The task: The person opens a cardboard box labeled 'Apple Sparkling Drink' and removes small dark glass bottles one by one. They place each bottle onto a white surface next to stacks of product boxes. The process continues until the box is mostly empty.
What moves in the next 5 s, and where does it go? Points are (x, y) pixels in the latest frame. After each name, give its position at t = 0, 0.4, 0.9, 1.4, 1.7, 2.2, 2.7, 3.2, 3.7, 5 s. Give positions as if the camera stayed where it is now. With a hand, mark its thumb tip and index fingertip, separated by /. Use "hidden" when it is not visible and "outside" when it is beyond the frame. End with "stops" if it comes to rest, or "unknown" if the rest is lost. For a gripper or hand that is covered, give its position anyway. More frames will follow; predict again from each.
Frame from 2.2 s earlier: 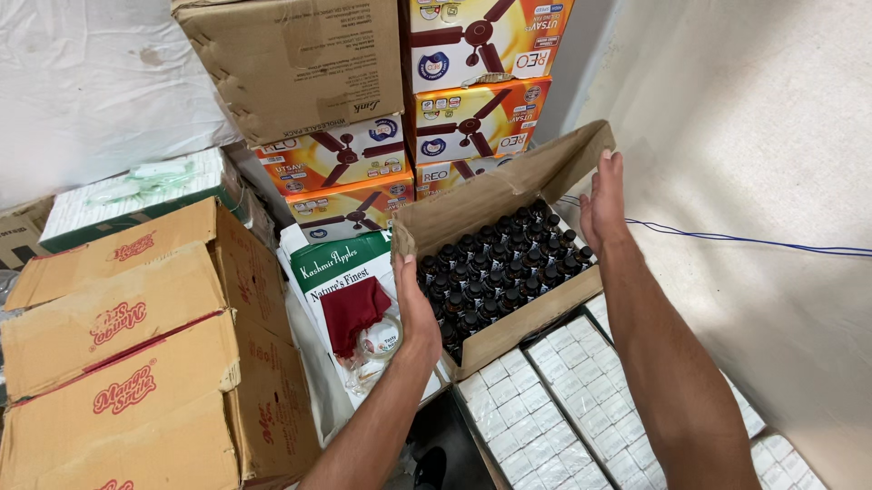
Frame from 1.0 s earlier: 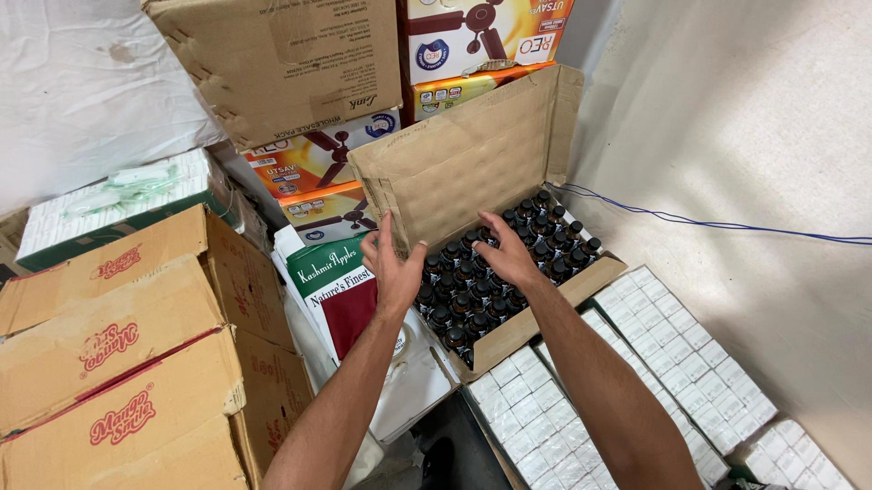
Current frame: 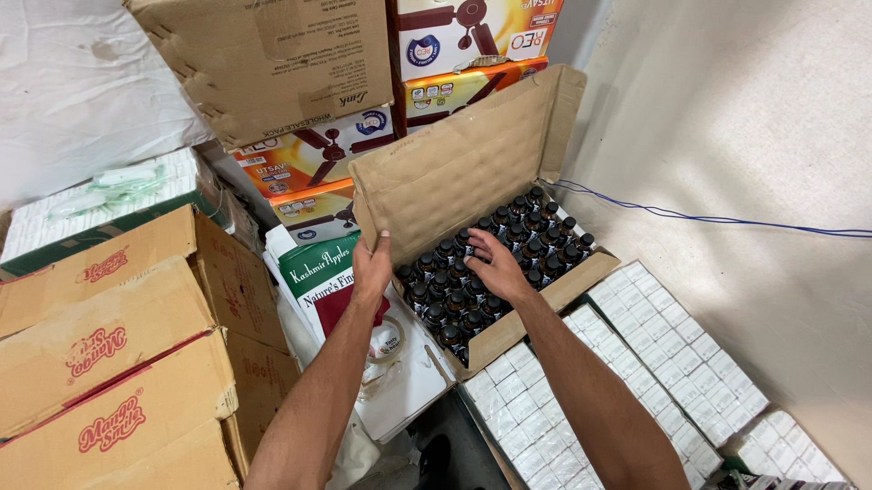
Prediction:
left hand: (390, 231)/(382, 226) (383, 231)/(386, 235) (386, 227)/(385, 231) (384, 228)/(380, 232) (379, 243)/(365, 233) (396, 268)/(343, 241) (385, 251)/(375, 242) (388, 255)/(386, 254) (392, 257)/(395, 262) (393, 254)/(394, 265)
right hand: (467, 259)/(470, 229) (459, 264)/(460, 237) (456, 265)/(457, 239) (455, 267)/(457, 240) (457, 264)/(457, 239) (463, 258)/(463, 236) (422, 241)/(423, 199) (563, 223)/(565, 218) (581, 245)/(587, 247) (584, 246)/(589, 250)

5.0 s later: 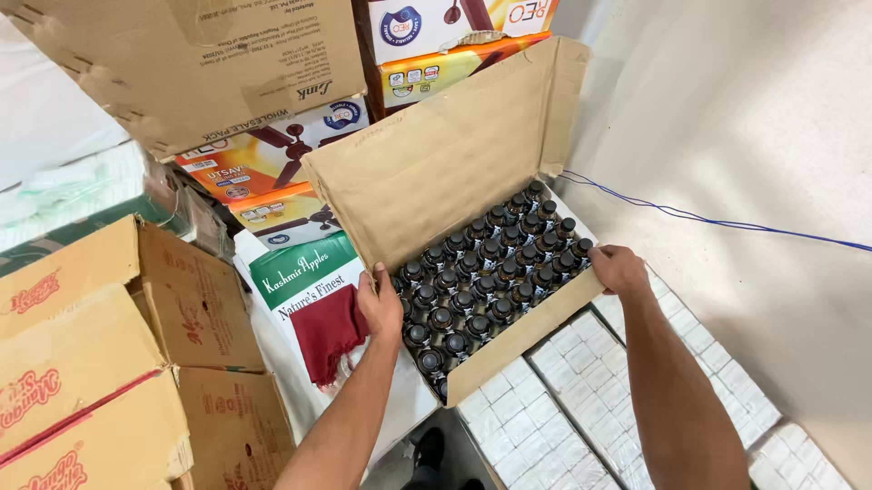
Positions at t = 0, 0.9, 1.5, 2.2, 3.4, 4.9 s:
Appy Fizz cardboard box: (485, 275) (483, 277) (499, 294) (503, 289) (502, 285) (507, 282)
left hand: (377, 264)/(380, 274) (384, 281)/(362, 275) (397, 301)/(373, 286) (413, 380)/(406, 352) (450, 319)/(391, 326) (440, 330)/(387, 313)
right hand: (592, 251)/(596, 253) (584, 275)/(596, 257) (559, 296)/(566, 266) (602, 295)/(651, 288) (555, 246)/(578, 242) (589, 235)/(588, 247)

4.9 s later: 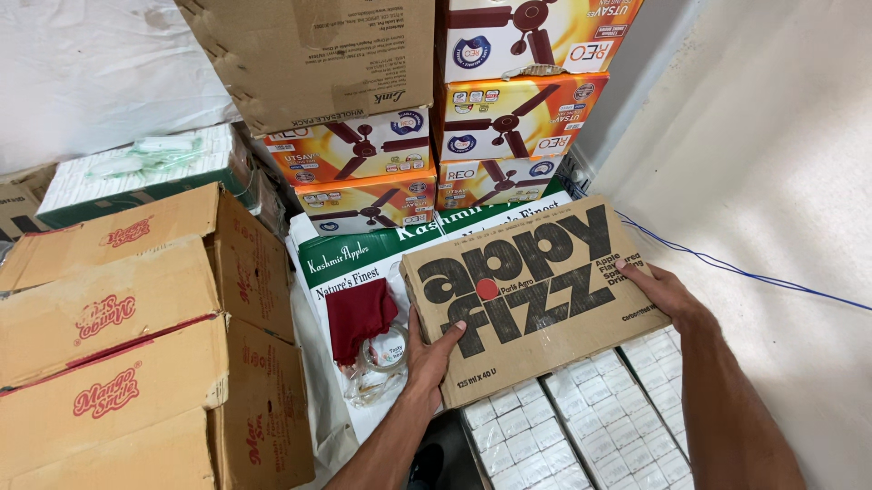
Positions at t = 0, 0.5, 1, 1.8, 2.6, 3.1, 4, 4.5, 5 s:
Appy Fizz cardboard box: (531, 297) (563, 354) (583, 390) (576, 381) (579, 376) (588, 394) (571, 371) (565, 352) (575, 361)
left hand: (462, 323)/(415, 302) (484, 388)/(442, 348) (517, 420)/(462, 388) (524, 427)/(459, 400) (496, 444)/(449, 398) (446, 390)/(441, 369) (426, 316)/(426, 310) (430, 312)/(422, 296) (437, 340)/(426, 315)
right hand: (618, 263)/(617, 277) (663, 338)/(661, 354) (700, 372)/(696, 387) (690, 348)/(689, 354) (766, 336)/(763, 316) outside (643, 340)/(648, 321) (589, 338)/(588, 319) (514, 344)/(514, 335)

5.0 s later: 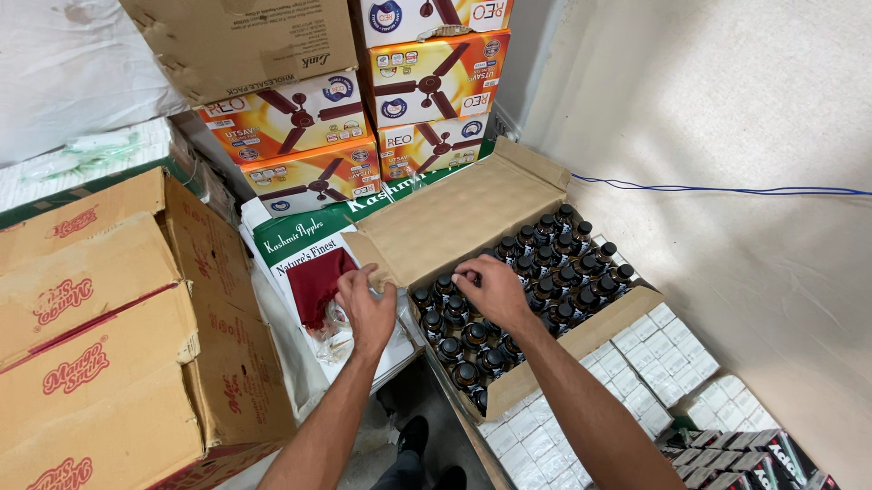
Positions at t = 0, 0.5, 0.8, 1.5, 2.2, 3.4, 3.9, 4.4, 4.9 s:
small dark bottle: (422, 301) (421, 303) (434, 296) (575, 393) outside outside stops
left hand: (390, 289)/(377, 269) (411, 313)/(415, 293) (414, 309)/(424, 288) (558, 408)/(570, 374) outside outside (541, 472)/(557, 457) (427, 350)/(434, 329) (435, 362)/(436, 326)
right hand: (458, 279)/(457, 272) (420, 304)/(416, 291) (431, 297)/(430, 280) (588, 403)/(600, 381) outside outside (559, 471)/(559, 456) (467, 348)/(462, 332) (442, 335)/(439, 316)

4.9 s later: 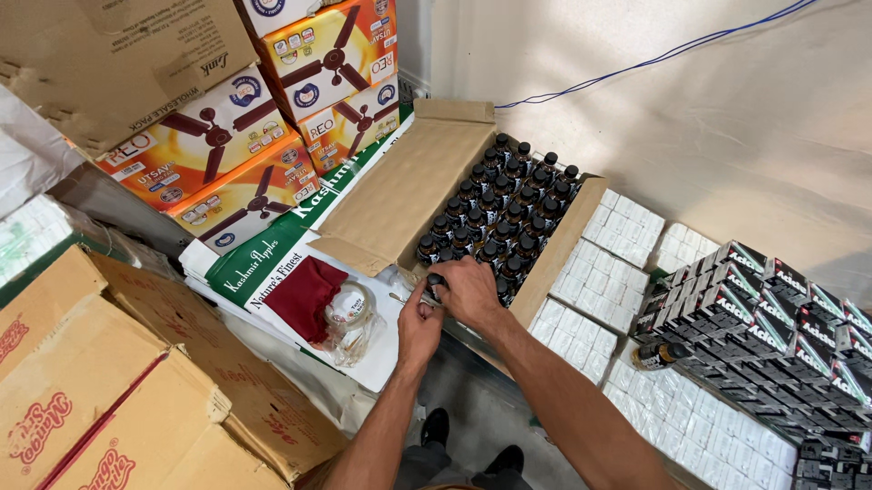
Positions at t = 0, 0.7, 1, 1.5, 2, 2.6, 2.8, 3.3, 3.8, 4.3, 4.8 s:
small dark bottle: (433, 289) (470, 268) (538, 290) (632, 391) (680, 407) (681, 374) (682, 374) (689, 375) (682, 373) stops
left hand: (439, 310)/(425, 281) (473, 283)/(461, 251) (549, 311)/(538, 277) (642, 414)/(635, 375) (682, 440)/(670, 397) (678, 401)/(657, 346) (679, 403)/(663, 350) (675, 399)/(662, 345) (643, 391)/(641, 355) (568, 352)/(572, 323) (449, 317)/(442, 291)
right hand: (438, 281)/(428, 266) (477, 254)/(483, 235) (551, 304)/(555, 275) (635, 417)/(653, 383) (685, 429)/(704, 401) (683, 392)/(705, 369) (681, 390)/(705, 369) (683, 391)/(712, 371) (679, 402)/(675, 418) (579, 342)/(576, 347) (475, 300)/(470, 278)

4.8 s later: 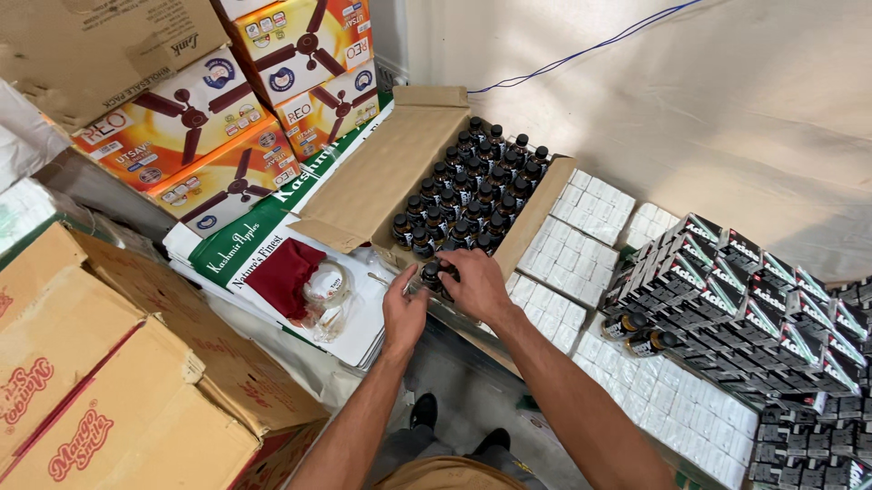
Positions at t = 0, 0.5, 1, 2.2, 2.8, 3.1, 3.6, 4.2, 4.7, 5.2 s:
small dark bottle: (431, 276) (427, 260) (515, 277) (677, 363) stops
small dark bottle: (455, 289) (455, 289) (455, 289) (455, 289) (455, 289) (455, 289) (455, 289) (456, 290) (456, 279) (492, 275)
left hand: (421, 290)/(415, 265) (424, 276)/(420, 248) (523, 291)/(513, 259) (625, 367)/(610, 321) (628, 366)/(611, 321) (615, 363)/(601, 323) (568, 335)/(576, 319) (440, 301)/(446, 282) (442, 292)/(441, 268) (492, 292)/(478, 267)
right hand: (443, 271)/(438, 251) (430, 250)/(431, 234) (526, 289)/(535, 262) (672, 375)/(699, 362) (670, 374)/(701, 359) (678, 390)/(688, 382) (589, 340)/(590, 331) (460, 290)/(453, 272) (452, 272)/(457, 258) (506, 257)/(511, 242)

